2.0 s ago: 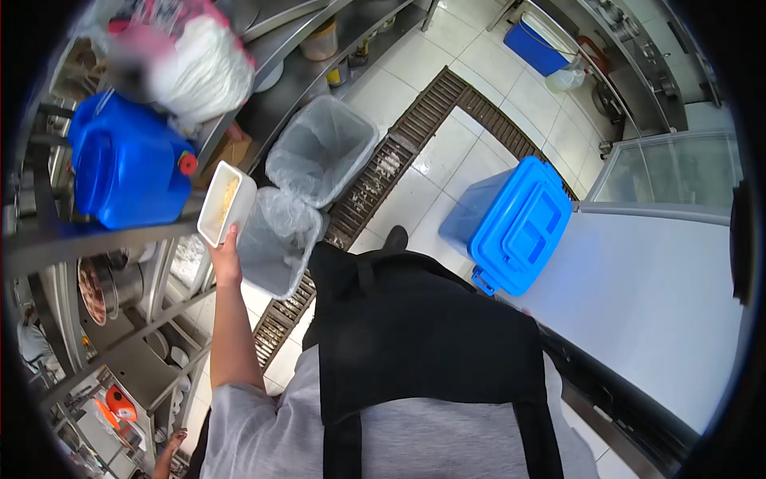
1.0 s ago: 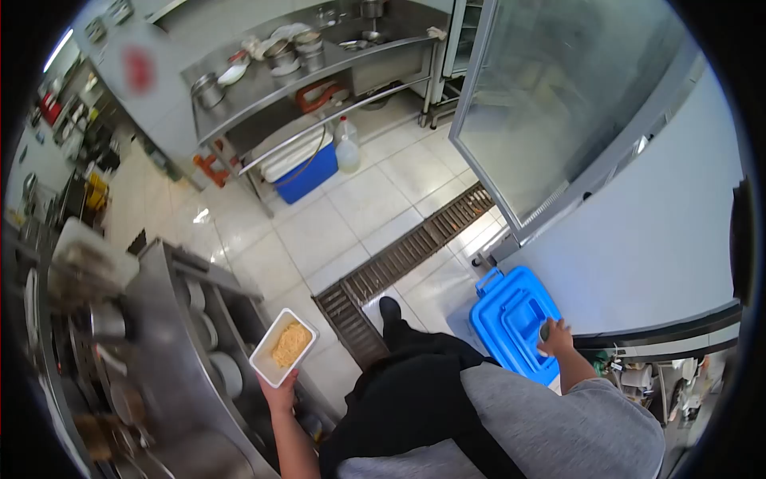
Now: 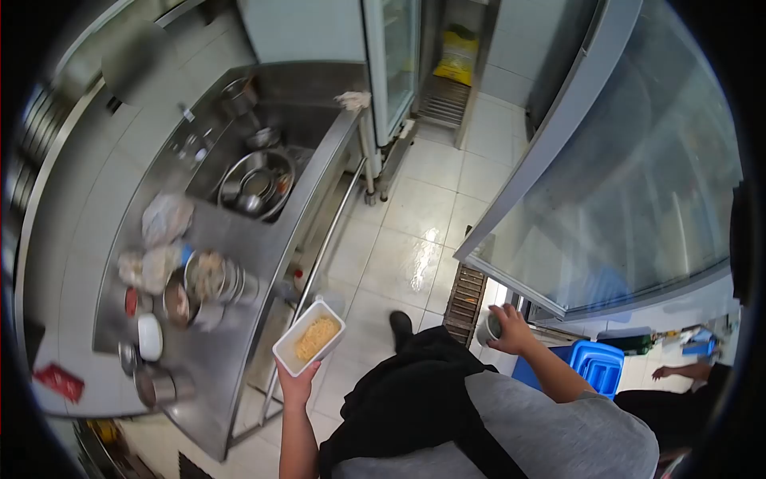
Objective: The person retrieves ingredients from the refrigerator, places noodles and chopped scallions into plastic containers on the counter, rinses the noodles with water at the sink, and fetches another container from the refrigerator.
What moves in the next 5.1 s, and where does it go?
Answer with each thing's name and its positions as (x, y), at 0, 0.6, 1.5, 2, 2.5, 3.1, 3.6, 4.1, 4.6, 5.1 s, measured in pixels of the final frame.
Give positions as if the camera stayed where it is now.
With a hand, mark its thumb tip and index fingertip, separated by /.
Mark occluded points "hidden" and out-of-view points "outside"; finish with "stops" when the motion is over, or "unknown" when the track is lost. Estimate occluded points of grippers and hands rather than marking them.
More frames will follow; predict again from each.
white rectangular container of noodles: (310, 338) (384, 136) (494, 81) (537, 92) (566, 79) (592, 112) (422, 104) (250, 150) (215, 139) (212, 142)
small round white cup: (491, 327) (463, 155) (521, 173) (620, 141) hidden hidden hidden hidden hidden hidden
left hand: (319, 360)/(290, 340) (379, 148)/(366, 133) (485, 81)/(489, 73) (529, 88)/(531, 89) (559, 78)/(562, 78) (583, 99)/(604, 123) (437, 93)/(432, 116) (265, 144)/(248, 158) (224, 137)/(211, 148) (220, 142)/(206, 151)
right hand: (490, 341)/(492, 304) (456, 163)/(479, 140) (509, 171)/(539, 177) (608, 140)/(636, 147) unknown

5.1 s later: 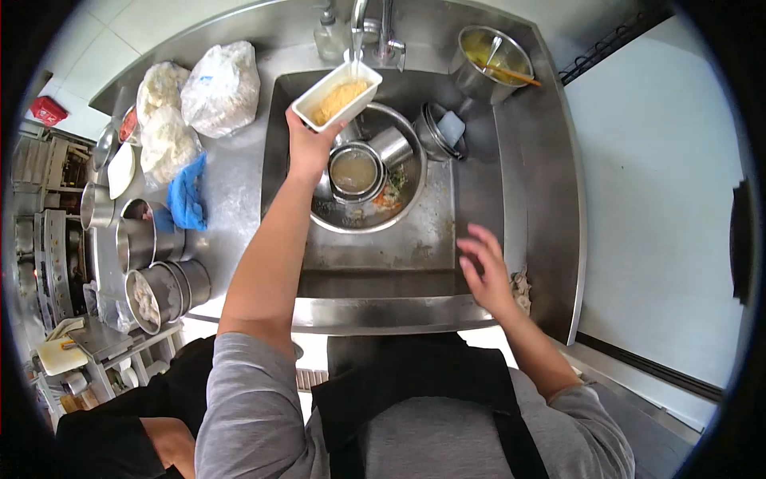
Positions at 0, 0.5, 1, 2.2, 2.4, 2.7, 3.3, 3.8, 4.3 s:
white rectangular container of noodles: (337, 97) (332, 83) (319, 109) (313, 257) (317, 262) (316, 263) (324, 276) (305, 304) (279, 414)
left hand: (344, 116)/(314, 99) (340, 109)/(306, 86) (326, 141)/(283, 112) (333, 290)/(273, 259) (338, 291)/(277, 258) (337, 295)/(276, 259) (341, 304)/(286, 269) (319, 339)/(256, 303) (305, 422)/(253, 402)
right hand: (464, 259)/(462, 242) (458, 289)/(455, 274) (405, 112)/(401, 111) (320, 324)/(318, 289) (329, 295)/(341, 269) (344, 300)/(356, 277) (330, 313)/(331, 297) (360, 282)/(317, 211) (308, 418)/(245, 406)

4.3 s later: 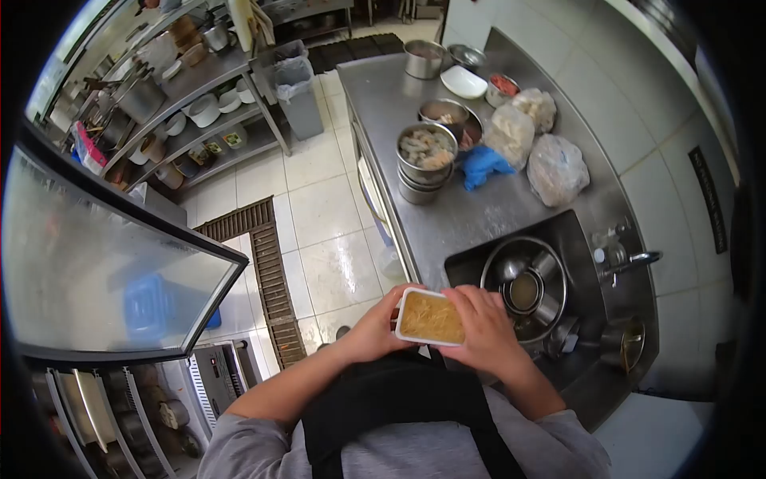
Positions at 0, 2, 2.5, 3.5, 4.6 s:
left hand: (422, 342)/(424, 288) (203, 336)/(199, 334) (167, 397)/(167, 396) unknown
right hand: (443, 344)/(449, 288) (240, 159)/(236, 141) (176, 315)/(172, 306) unknown

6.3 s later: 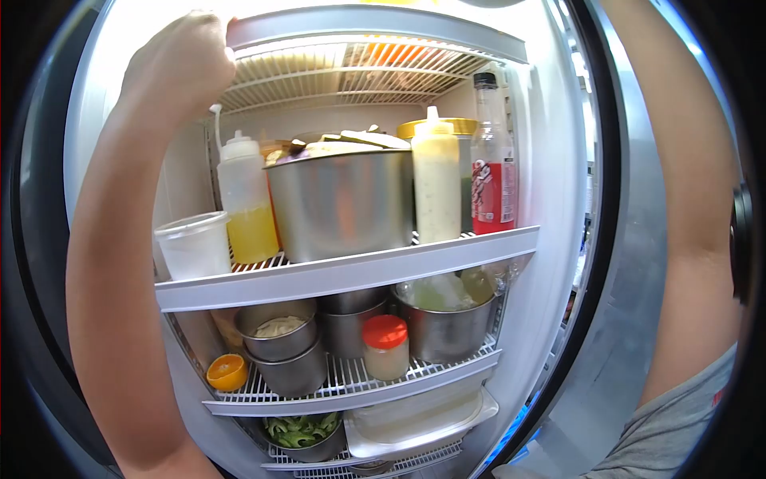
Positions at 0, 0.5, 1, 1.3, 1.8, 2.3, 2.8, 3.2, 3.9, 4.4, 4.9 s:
round translucent lidded tub of greens: hidden hidden hidden hidden hidden outside hidden hidden hidden hidden (615, 459)
fogged glass refrigerator door: (652, 263) (652, 263) (652, 263) (652, 263) (652, 263) (640, 275) (642, 287) (666, 307) outside outside outside

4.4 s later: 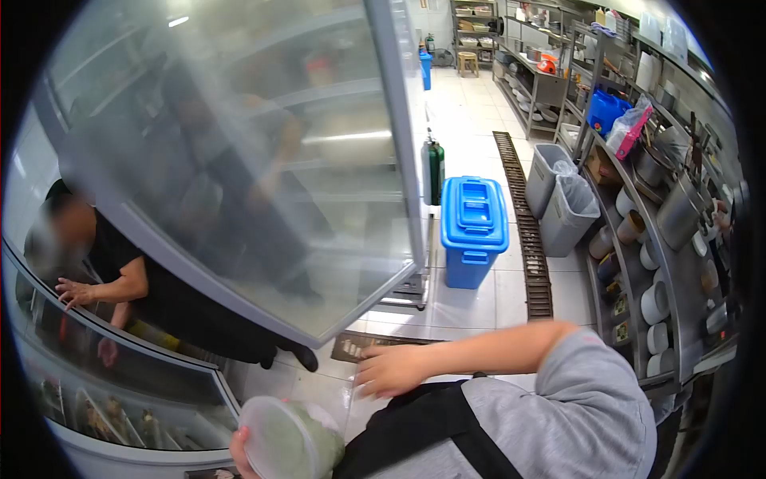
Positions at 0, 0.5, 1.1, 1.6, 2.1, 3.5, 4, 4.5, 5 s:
white rectangular container of noodles: hidden hidden hidden hidden (621, 478) hidden outside (595, 369) (581, 163)
round translucent lidded tub of greens: (290, 441) (469, 285) (570, 158) (558, 157) (536, 181) (276, 232) (465, 254) (599, 202) (616, 188)
left hand: (239, 431)/(267, 409) (461, 249)/(470, 252) (561, 133)/(562, 135) (537, 183)/(528, 186) (575, 376)/(573, 391) unknown
right hand: (379, 387)/(362, 382) (597, 282)/(598, 276) (604, 175)/(602, 178) (567, 145)/(559, 153) (547, 164)/(539, 178) (278, 228)/(273, 235) (482, 241)/(471, 247) (611, 194)/(603, 196) (625, 181)/(619, 185)

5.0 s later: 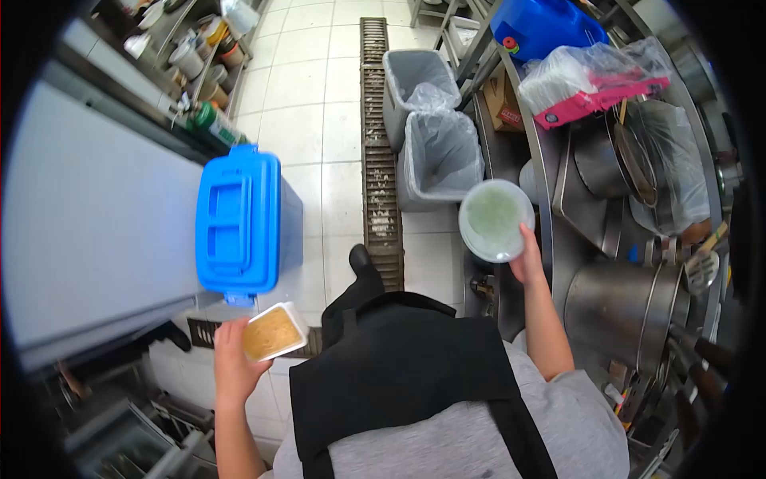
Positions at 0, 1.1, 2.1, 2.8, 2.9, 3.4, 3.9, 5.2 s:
white rectangular container of noodles: (272, 333) outside outside outside outside outside outside hidden
round translucent lidded tub of greens: (496, 220) outside outside outside outside outside outside hidden
left hand: (266, 356)/(249, 319) outside outside outside outside outside outside outside
right hand: (522, 221)/(507, 214) outside outside outside outside outside outside outside

